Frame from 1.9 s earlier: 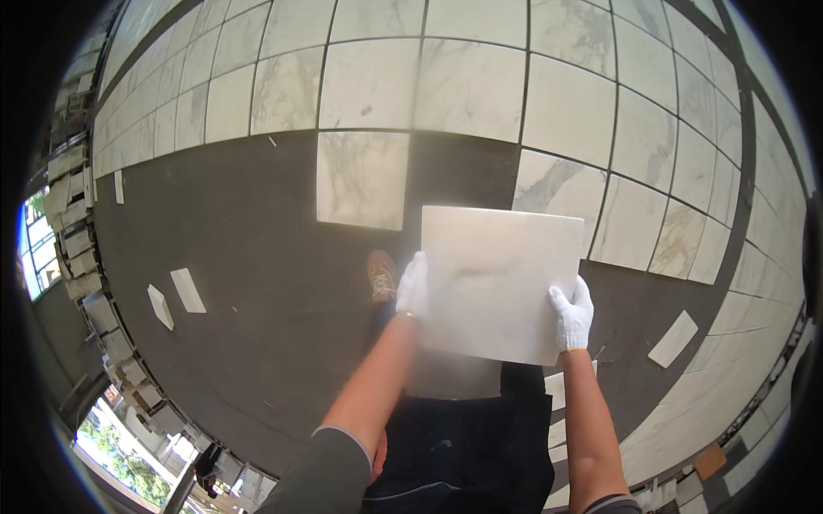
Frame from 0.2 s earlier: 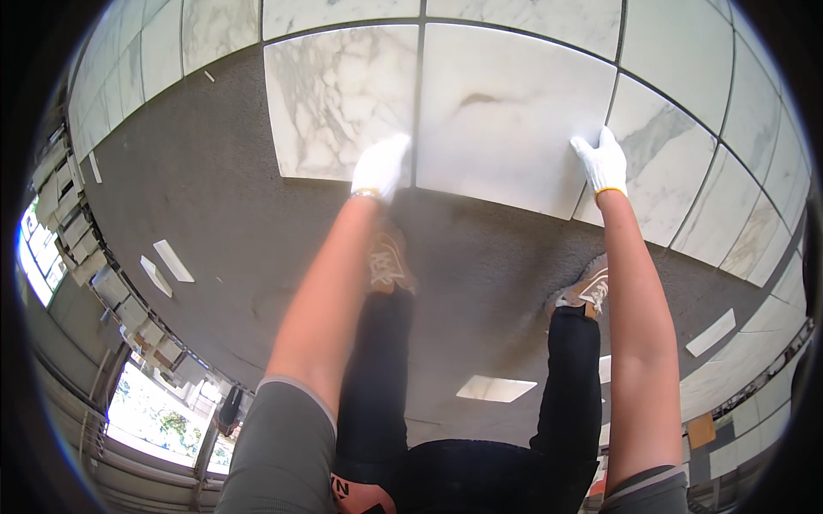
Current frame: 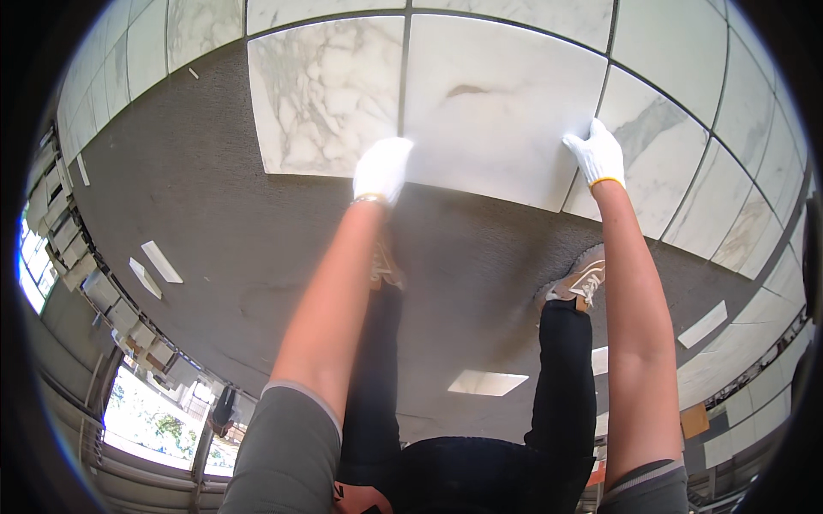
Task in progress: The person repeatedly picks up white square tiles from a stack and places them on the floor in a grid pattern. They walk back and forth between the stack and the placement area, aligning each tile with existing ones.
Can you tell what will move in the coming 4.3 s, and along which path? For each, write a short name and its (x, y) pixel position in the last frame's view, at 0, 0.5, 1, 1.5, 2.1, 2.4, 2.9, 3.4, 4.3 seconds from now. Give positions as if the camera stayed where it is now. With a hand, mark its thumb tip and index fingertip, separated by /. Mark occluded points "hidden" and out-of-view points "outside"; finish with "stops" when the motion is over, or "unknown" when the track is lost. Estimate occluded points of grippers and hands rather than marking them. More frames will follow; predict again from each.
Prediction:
left hand: (403, 153)/(407, 145) (416, 147)/(396, 140) (408, 147)/(397, 141) (404, 150)/(401, 145) (302, 166)/(275, 158) (298, 160)/(275, 150) (296, 159)/(282, 148) (295, 162)/(278, 150) (343, 389)/(346, 372)
right hand: (567, 136)/(585, 128) (580, 179)/(581, 159) (559, 175)/(569, 160) (569, 179)/(578, 159) (399, 104)/(420, 77) (403, 111)/(413, 87) (407, 109)/(411, 85) (408, 106)/(423, 75) (591, 374)/(608, 310)

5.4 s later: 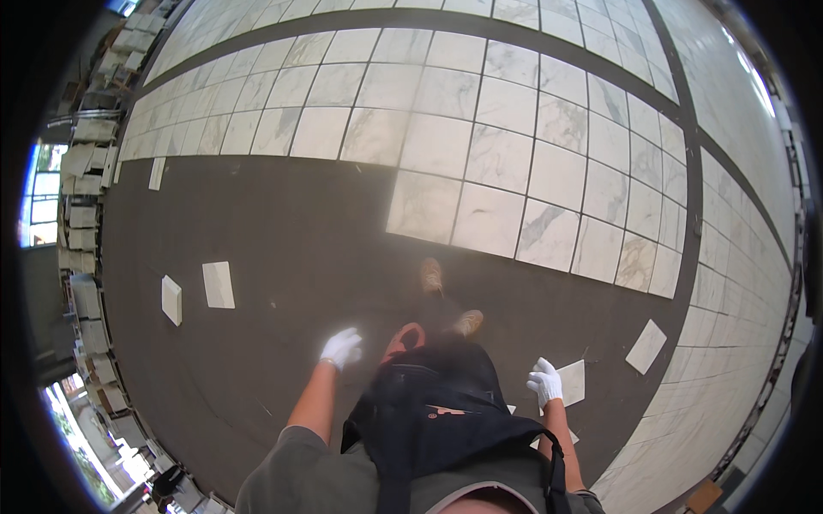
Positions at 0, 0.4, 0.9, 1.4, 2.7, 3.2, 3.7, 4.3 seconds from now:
left hand: (358, 338)/(355, 329) (365, 326)/(363, 313) (345, 262)/(348, 259) (333, 252)/(337, 250) (417, 401)/(422, 396) (472, 494)/(480, 485) (482, 496)/(484, 495) outside
right hand: (533, 375)/(540, 360) (524, 429)/(532, 420) (429, 443)/(443, 434) (370, 447)/(388, 444) (296, 481)/(303, 483) (293, 454)/(293, 448) outside outside

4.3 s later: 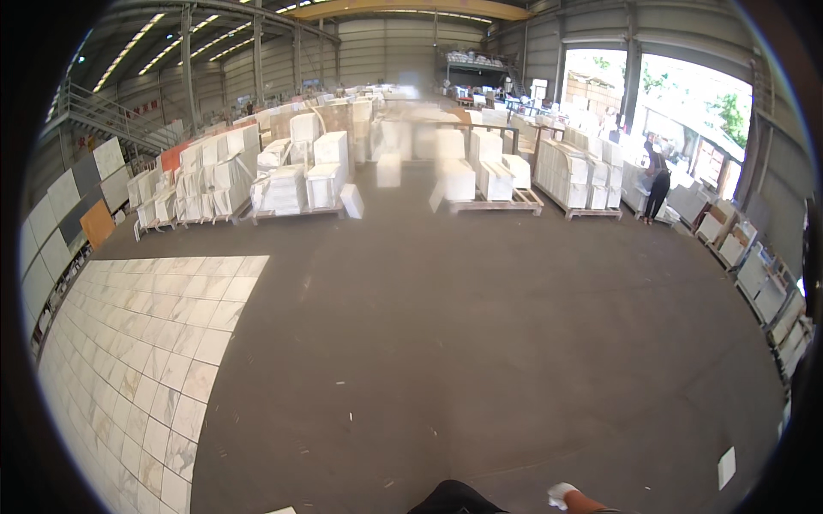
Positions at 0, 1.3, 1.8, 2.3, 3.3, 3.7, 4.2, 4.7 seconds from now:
left hand: outside/(305, 513) (255, 281)/(256, 284) (257, 306)/(255, 311) (236, 251)/(236, 252) (234, 241)/(232, 245) (214, 208)/(214, 210) (213, 224)/(212, 226) (190, 214)/(189, 214)
right hand: (556, 504)/(555, 503) (413, 320)/(417, 322) (338, 225)/(336, 223) (341, 242)/(341, 243) (282, 192)/(282, 194) (292, 206)/(292, 208) (249, 178)/(248, 179) (240, 178)/(240, 180)

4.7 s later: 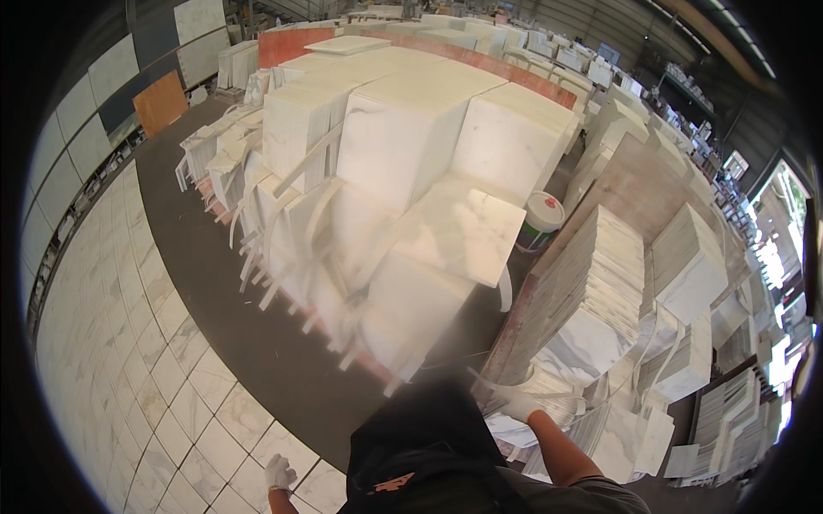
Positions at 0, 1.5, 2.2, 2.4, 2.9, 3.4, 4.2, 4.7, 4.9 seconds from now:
white marble tile with small grey specks: (502, 152) (497, 149) (495, 157) (502, 149) (544, 142) (557, 324) (564, 389) (541, 374) (516, 360)
left hand: (287, 465)/(285, 465) (331, 400)/(328, 399) (330, 423)/(328, 423) (323, 430)/(319, 431) (425, 284)/(433, 279) (484, 320)/(493, 332) (542, 338)/(540, 342) (518, 324)/(517, 324) (482, 311)/(481, 312)
right hand: (500, 406)/(492, 394) (521, 129)/(521, 128) (518, 136)/(517, 134) (529, 125)/(529, 124) (592, 134)/(589, 122) (612, 324)/(615, 318) (609, 416)/(609, 408) (590, 405)/(581, 403) (566, 395)/(560, 393)

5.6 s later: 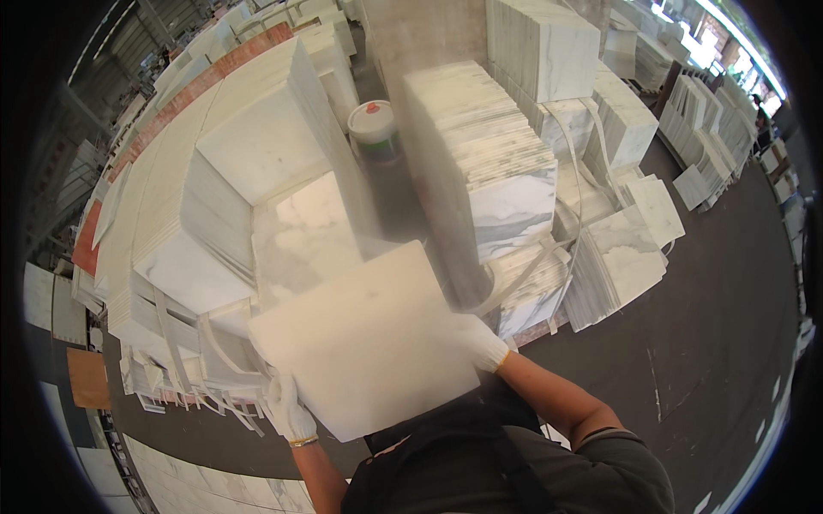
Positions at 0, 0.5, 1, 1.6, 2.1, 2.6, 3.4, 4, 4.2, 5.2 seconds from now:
white marble tile with small grey specks: (364, 341) (413, 349) (520, 324) (646, 277) (646, 262) (633, 268) (582, 191) stops
marble tile with blue-grey streaks: (512, 216) (512, 216) (512, 216) (512, 216) (512, 216) (512, 216) (512, 214) (513, 213) (525, 229) (533, 249)
left hand: (285, 374)/(290, 370) (321, 353)/(330, 354) (418, 312)/(422, 308) (581, 269)/(578, 269) (587, 263)/(573, 258) (567, 278)/(558, 272) (463, 196)/(460, 211) (462, 196)/(462, 210) (483, 226)/(475, 230) (500, 267)/(490, 259)
right hand: (432, 338)/(425, 333) (470, 350)/(467, 348) (541, 336)/(532, 336) (638, 311)/(628, 319) (647, 298)/(637, 307) (648, 304)/(654, 307) (546, 172)/(557, 170) (549, 171)/(552, 173) (572, 198)/(572, 197) (549, 165)/(551, 173)

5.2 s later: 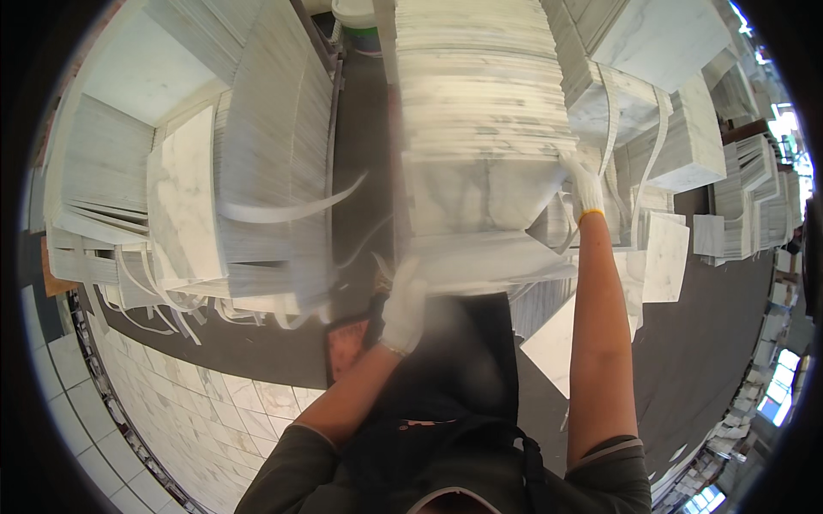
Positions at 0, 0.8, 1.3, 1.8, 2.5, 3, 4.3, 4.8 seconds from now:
marble tile with blue-grey streaks: (482, 261) (488, 266) (494, 286) (489, 285) (483, 284) (489, 270) (477, 198) (479, 194)
marble tile with thin grey veins: (482, 195) (487, 237) (494, 258) (488, 255) (484, 255) (488, 253) hidden hidden
marble tile with a bold grey band and dark vein: hidden (480, 189) (480, 189) (481, 190) (481, 194) (483, 228) (718, 327) (565, 455)
left hand: (416, 284)/(411, 260) (419, 278)/(402, 250) (418, 285)/(412, 260) (423, 281)/(419, 259) (419, 277)/(420, 259) (423, 274)/(417, 254) (413, 179)/(422, 168) (392, 175)/(391, 179)
right hand: (563, 154)/(563, 159) (583, 235)/(579, 227) (599, 211)/(595, 205) (559, 146)/(563, 152) (562, 153)/(567, 159) (537, 231)/(541, 214) (723, 368)/(738, 332) (579, 494)/(589, 475)

